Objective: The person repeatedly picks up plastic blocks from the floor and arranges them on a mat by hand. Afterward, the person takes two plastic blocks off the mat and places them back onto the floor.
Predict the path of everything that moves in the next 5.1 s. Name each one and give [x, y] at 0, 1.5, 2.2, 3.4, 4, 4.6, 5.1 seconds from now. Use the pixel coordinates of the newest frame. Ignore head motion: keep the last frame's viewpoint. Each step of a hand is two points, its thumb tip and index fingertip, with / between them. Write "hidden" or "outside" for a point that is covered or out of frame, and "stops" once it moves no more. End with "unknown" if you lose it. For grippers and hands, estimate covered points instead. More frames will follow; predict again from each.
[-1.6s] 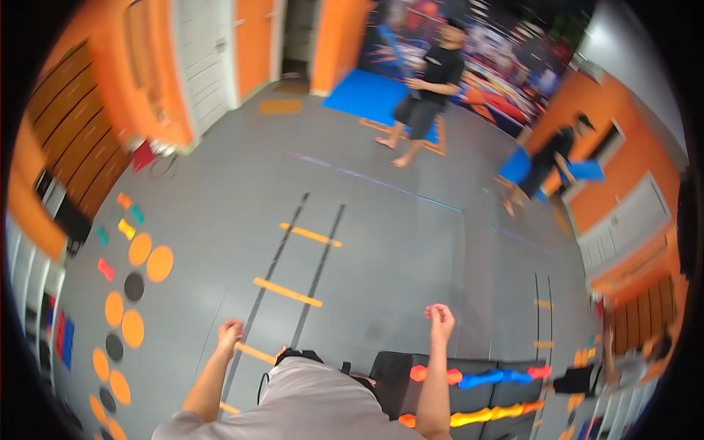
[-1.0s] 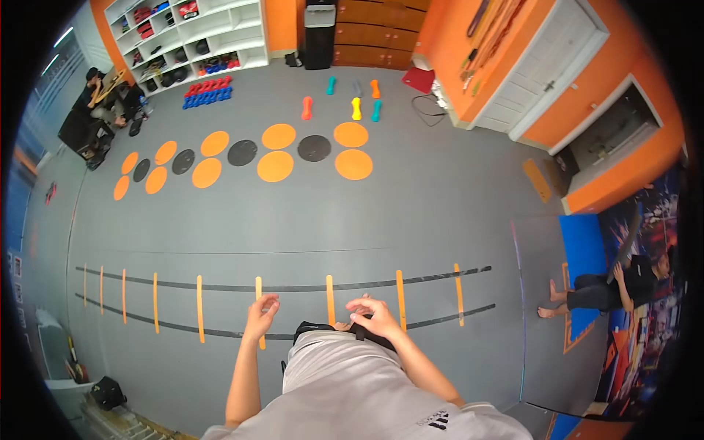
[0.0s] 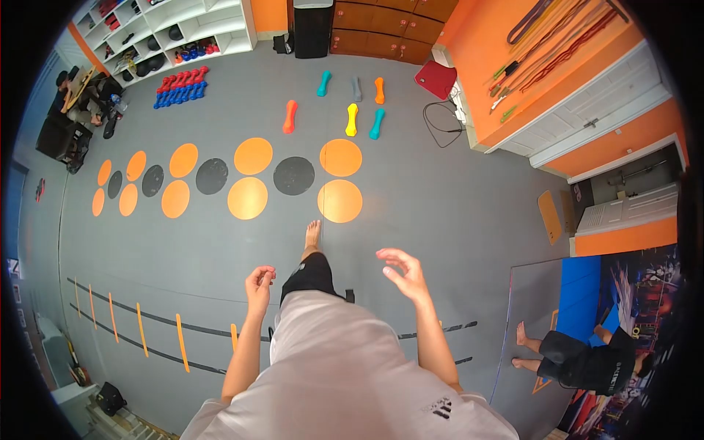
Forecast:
teal plastic block: [323, 84] [323, 84] [335, 82] [367, 44] [249, 250] outside outside
teal plastic block: [377, 123] [377, 123] [383, 90] [334, 106] [179, 266] [232, 430] outside
left hand: [270, 272]/[273, 269] [325, 89]/[323, 92] [334, 83]/[326, 88] [350, 36]/[359, 41] [244, 215]/[259, 232] outside outside
right hand: [384, 269]/[382, 256] [375, 116]/[378, 119] [384, 86]/[384, 93] [332, 94]/[340, 100] [178, 235]/[180, 261] [239, 434]/[236, 436] outside

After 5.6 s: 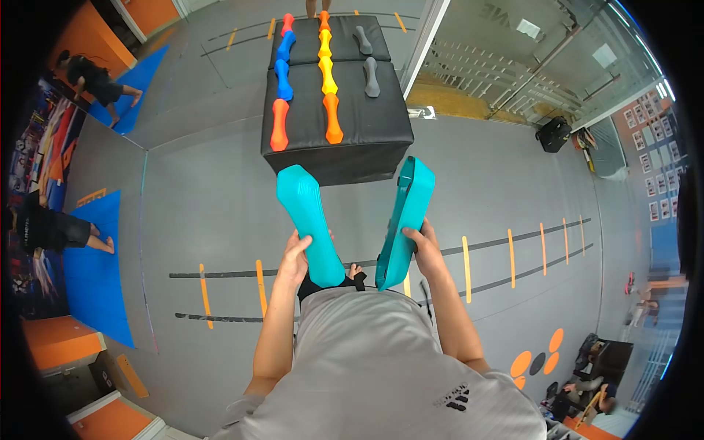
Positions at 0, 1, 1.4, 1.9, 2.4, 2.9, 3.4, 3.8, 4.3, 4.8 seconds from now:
teal plastic block: [310, 225] [376, 112] [376, 109] [378, 105] hidden hidden hidden hidden hidden hidden
teal plastic block: [405, 223] [426, 108] [434, 99] [404, 102] [377, 109] stops
left hand: [310, 235]/[316, 222] [382, 114]/[369, 113] [380, 111]/[368, 109] [382, 105]/[367, 105] [338, 132]/[331, 134] [330, 92]/[330, 95] [433, 142]/[434, 143] [426, 404]/[429, 396] outside outside
right hand: [405, 230]/[405, 212] [420, 96]/[427, 101] [428, 87]/[433, 92] [400, 93]/[409, 93] [372, 105]/[381, 100] [384, 98]/[386, 97] [459, 263]/[461, 277] outside outside outside

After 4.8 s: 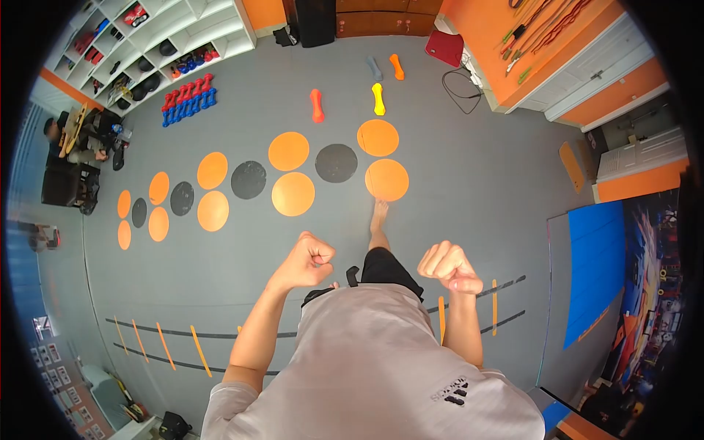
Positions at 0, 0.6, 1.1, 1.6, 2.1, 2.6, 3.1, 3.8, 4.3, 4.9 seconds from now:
red plastic block: [317, 106] [317, 106] [317, 106] [331, 91] [385, 2] [483, 40] [582, 212] [539, 376] outside outside
yellow plastic block: [378, 99] [378, 99] [378, 99] [379, 92] outside [438, 17] [557, 186] [523, 408] outside outside
left hand: [321, 266]/[307, 256] [347, 45]/[333, 41] [327, 76]/[324, 78] [334, 91]/[329, 92] outside/[380, 4] [492, 35]/[475, 39] [582, 201]/[576, 210] [541, 369]/[538, 374] outside outside
right hand: [456, 289]/[460, 267] [422, 16]/[429, 17] [381, 58]/[384, 58] [376, 87]/[378, 90] outside [441, 13]/[427, 22] [556, 176]/[547, 197] [519, 404]/[509, 411] outside outside

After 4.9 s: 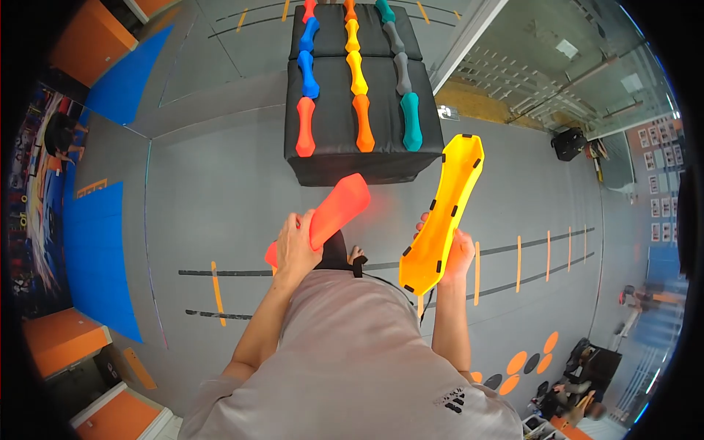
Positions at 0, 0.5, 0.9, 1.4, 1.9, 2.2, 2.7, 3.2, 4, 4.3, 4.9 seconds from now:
red plastic block: [323, 220] [312, 123] [304, 122] stops
yellow plastic block: [442, 214] [432, 123] [389, 74] [352, 63] stops
left hand: [318, 242]/[312, 212] [314, 124]/[303, 115] [308, 119]/[298, 117] [310, 117]/[296, 115] [309, 116]/[296, 115] [313, 119]/[294, 117] [397, 214]/[378, 224] [487, 338]/[481, 342] [470, 439]/outside outside outside
right hand: [459, 230]/[435, 209] [436, 117]/[433, 117] [388, 75]/[394, 73] [352, 62]/[360, 57] [348, 65]/[356, 61] [347, 65]/[357, 61] [360, 136]/[351, 136] [479, 335]/[477, 338] [448, 438]/[449, 436] outside outside

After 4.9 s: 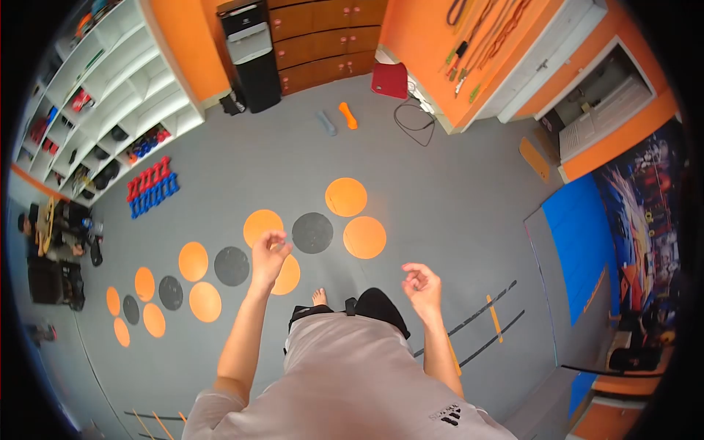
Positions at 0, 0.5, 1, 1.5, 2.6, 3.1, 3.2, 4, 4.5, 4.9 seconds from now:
gray plastic block: [327, 122] [327, 122] [327, 122] [327, 122] [393, 12] [404, 16] [406, 26] [459, 185] [525, 276] [530, 373]
orange plastic block: [348, 114] [348, 114] [348, 114] [348, 114] [393, 25] [399, 25] [402, 35] [442, 193] [510, 294] [505, 390]
left hand: [289, 246]/[286, 238] [345, 134]/[348, 123] [331, 89]/[332, 86] [331, 114]/[328, 117] [382, 9]/[383, 4] [388, 6]/[396, 4] [392, 15]/[399, 16] [454, 156]/[458, 175] [535, 266]/[530, 277] [536, 371]/[534, 379]
right hand: [404, 283]/[405, 269] [433, 127]/[427, 113] [388, 74]/[383, 73] [357, 111]/[358, 114] [406, 16]/[398, 20] [387, 9]/[398, 21] [379, 17]/[399, 27] [424, 130]/[441, 177] [512, 242]/[514, 287] [523, 370]/[518, 386]

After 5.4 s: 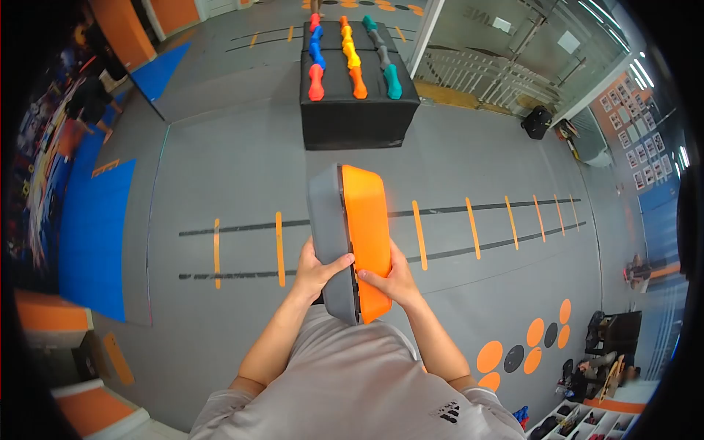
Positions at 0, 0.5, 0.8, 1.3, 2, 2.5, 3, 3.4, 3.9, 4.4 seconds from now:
gray plastic block: [332, 244] [344, 99] [344, 68] [331, 56] [322, 52] [362, 42] [388, 49] stops
orange plastic block: [368, 242] [373, 96] [366, 65] [368, 67] [358, 74] [358, 78] [368, 71] stops
left hand: [351, 256]/[342, 231] [358, 92]/[352, 91] [355, 61]/[349, 62] [337, 48]/[332, 53] [330, 43]/[323, 47] [366, 38]/[359, 39] [390, 48]/[383, 45] stops
right hand: [361, 270]/[368, 237] [364, 106]/[371, 97] [361, 68]/[365, 65] [367, 66]/[373, 67] [355, 75]/[361, 73] [357, 77]/[362, 76] [410, 76]/[411, 80] [408, 81]/[408, 86] stops

